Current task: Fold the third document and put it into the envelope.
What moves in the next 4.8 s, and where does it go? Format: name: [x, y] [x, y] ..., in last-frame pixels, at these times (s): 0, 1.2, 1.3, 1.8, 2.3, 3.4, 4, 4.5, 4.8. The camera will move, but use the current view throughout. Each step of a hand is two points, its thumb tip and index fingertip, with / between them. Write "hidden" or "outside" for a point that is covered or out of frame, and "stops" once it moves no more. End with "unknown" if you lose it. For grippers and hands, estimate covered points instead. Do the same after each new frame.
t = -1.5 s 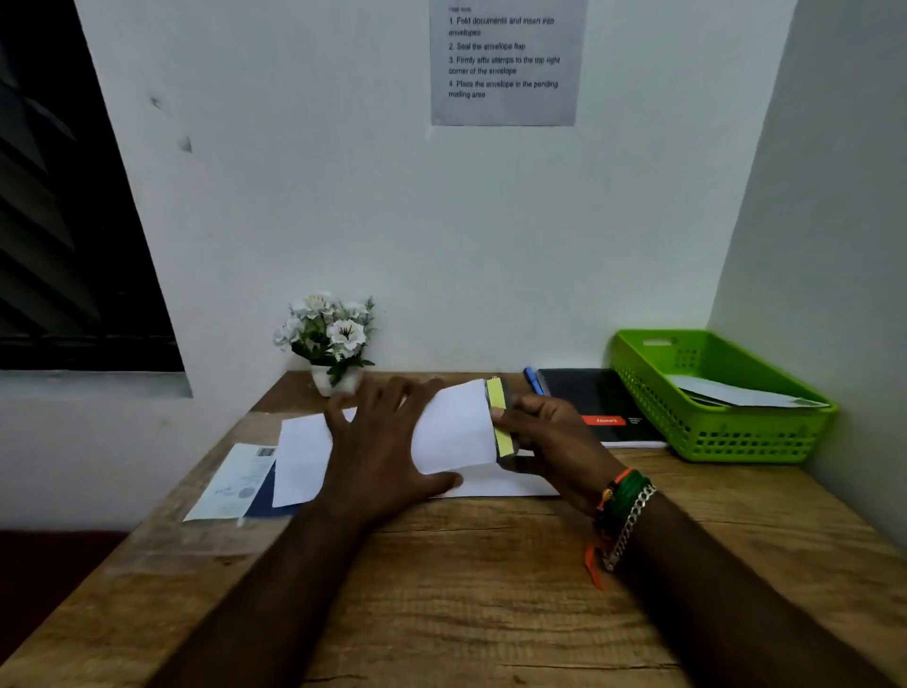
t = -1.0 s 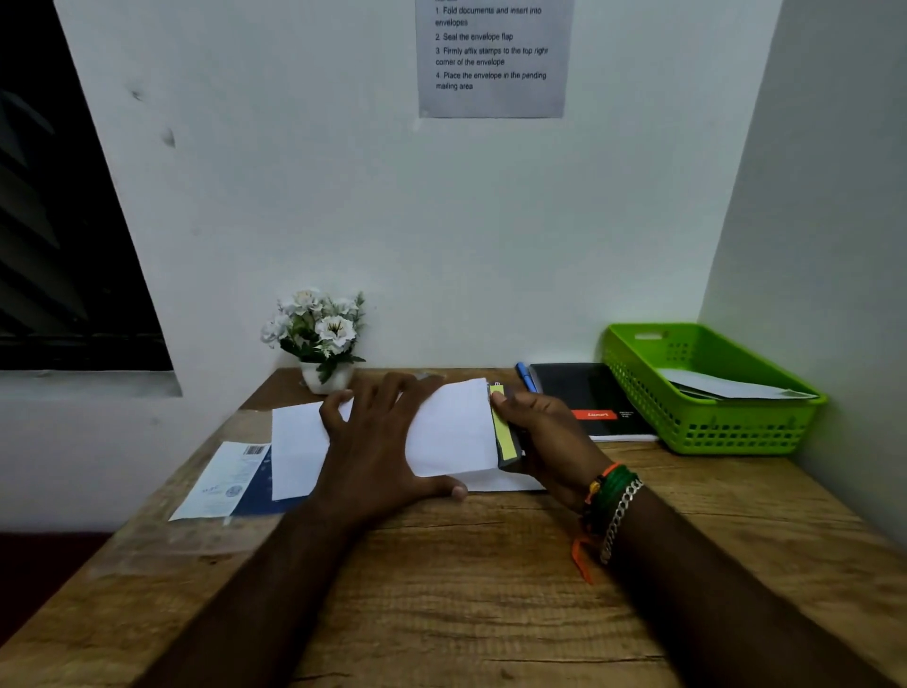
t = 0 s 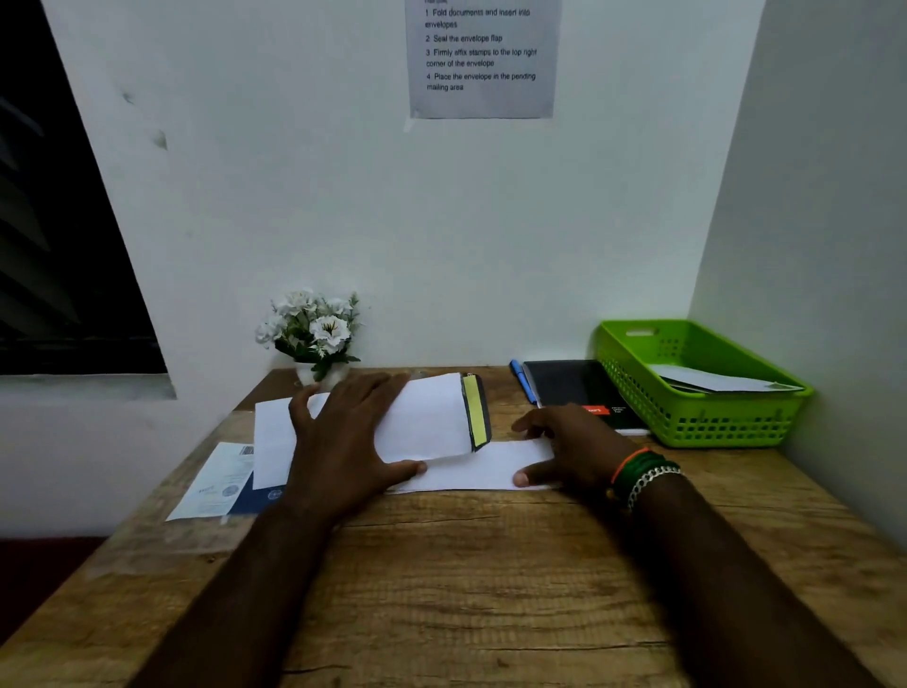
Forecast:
white envelope: [368, 428] [343, 419] [346, 421] [387, 438] [383, 435] [398, 422] [458, 412] [418, 466] [469, 464]
folded white document: [453, 470] [532, 382] [532, 393] [506, 415] [493, 408] hidden hidden hidden hidden
left hand: [425, 465]/[400, 375] [408, 437]/[371, 357] [414, 440]/[378, 360] [458, 462]/[431, 371] [459, 457]/[428, 367] [481, 442]/[454, 389] [417, 381]/[426, 398] [371, 438]/[344, 463] [414, 395]/[395, 376]
right hand: [515, 483]/[515, 431] [578, 374]/[582, 364] [572, 384]/[575, 373] [526, 385]/[530, 368] [508, 383]/[503, 404] [495, 397]/[507, 373] [422, 447]/[418, 420] [468, 465]/[485, 459] [478, 463]/[489, 456]

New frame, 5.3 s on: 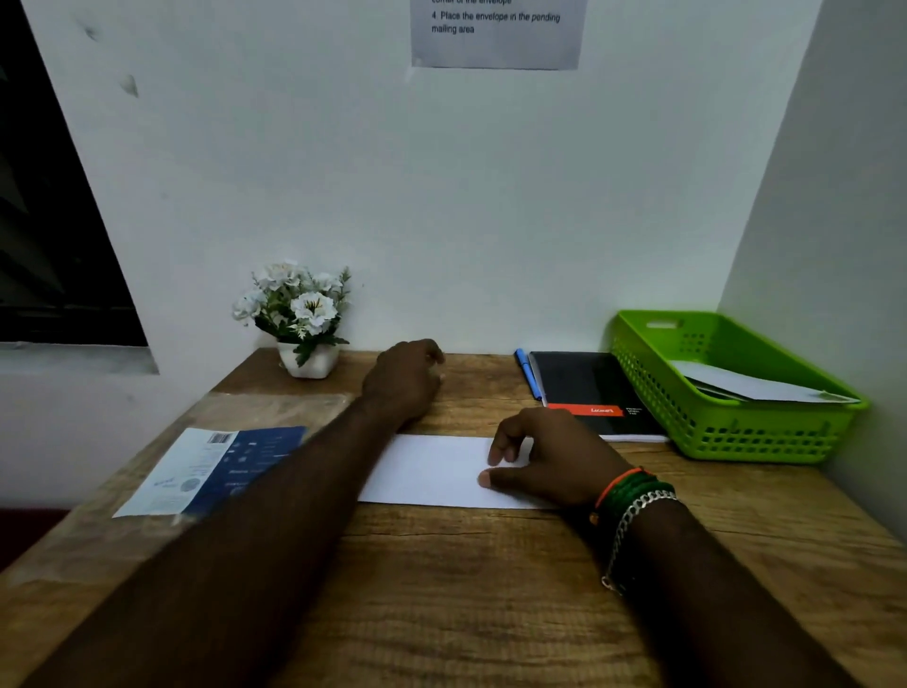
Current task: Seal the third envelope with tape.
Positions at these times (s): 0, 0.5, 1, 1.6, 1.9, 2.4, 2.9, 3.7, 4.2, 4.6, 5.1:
small tape roll: [440, 386] [478, 400] [485, 386] [481, 392] [485, 389] [477, 391] [478, 380] [399, 375] stops
small postage stamp: hidden [491, 402] [499, 385] [499, 387] [508, 381] [510, 391] [529, 378] [508, 399] [508, 428] [544, 440] [557, 455]
left hand: [441, 376]/[441, 360] [490, 420]/[486, 358] [487, 411]/[489, 362] [490, 413]/[488, 365] [490, 413]/[490, 369] [480, 415]/[493, 376] [478, 396]/[477, 369] [504, 386]/[503, 394] [503, 414]/[505, 389] [533, 434]/[529, 400] [558, 485]/[542, 437]
right hand: [479, 477]/[496, 464] [491, 401]/[501, 377] [498, 397]/[504, 372] [507, 384]/[503, 378] [519, 376]/[521, 380] [521, 371]/[521, 374] [535, 376]/[530, 380] [511, 413]/[516, 402] [529, 419]/[536, 408] [557, 442]/[560, 428] [569, 451]/[574, 452]

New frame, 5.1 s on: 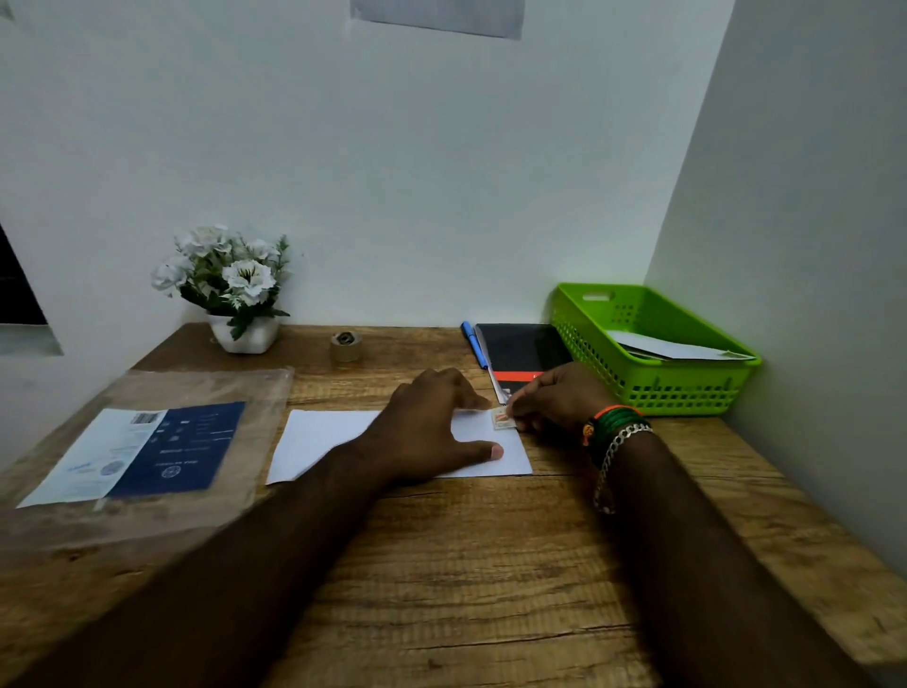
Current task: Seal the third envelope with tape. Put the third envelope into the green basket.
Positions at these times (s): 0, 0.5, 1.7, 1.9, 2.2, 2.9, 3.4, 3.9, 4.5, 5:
white envelope: [397, 443] [397, 443] [397, 443] [397, 443] [397, 443] [397, 443] [397, 443] [397, 443] [411, 448] [663, 311]
small postage stamp: [503, 417] [501, 420] [502, 419] [502, 418] [500, 419] [496, 417] [501, 418] [502, 422] [514, 422] [803, 342]
left hand: [504, 445]/[489, 401] [502, 446]/[494, 407] [504, 451]/[498, 413] [503, 450]/[495, 412] [504, 451]/[493, 409] [501, 449]/[490, 407] [501, 448]/[489, 404] [431, 408]/[399, 374] [300, 425]/[283, 398] [507, 281]/[503, 263]
right hand: [514, 414]/[518, 414] [499, 418]/[512, 415] [495, 420]/[512, 415] [501, 420]/[525, 419] [490, 421]/[520, 424] [486, 415]/[517, 422] [495, 419]/[527, 420] [535, 436]/[539, 430] [521, 475]/[532, 465] [794, 381]/[789, 375]

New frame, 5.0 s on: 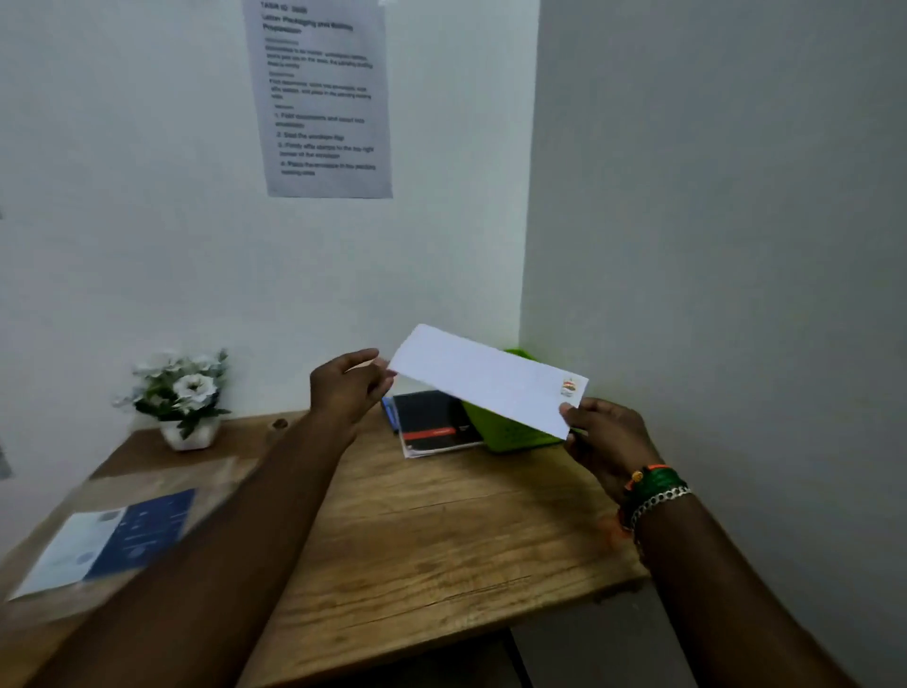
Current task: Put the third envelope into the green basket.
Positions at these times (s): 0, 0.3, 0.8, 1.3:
white envelope: [485, 379] [550, 387] [525, 388] [517, 387]
small postage stamp: [568, 387] [592, 393] hidden hidden
left hand: [385, 371]/[381, 359] [496, 420]/[488, 403] [501, 425]/[505, 406] [505, 434]/[507, 406]
right hand: [560, 414]/[560, 410] [567, 402]/[572, 403] [542, 423]/[547, 405] [533, 413]/[532, 402]

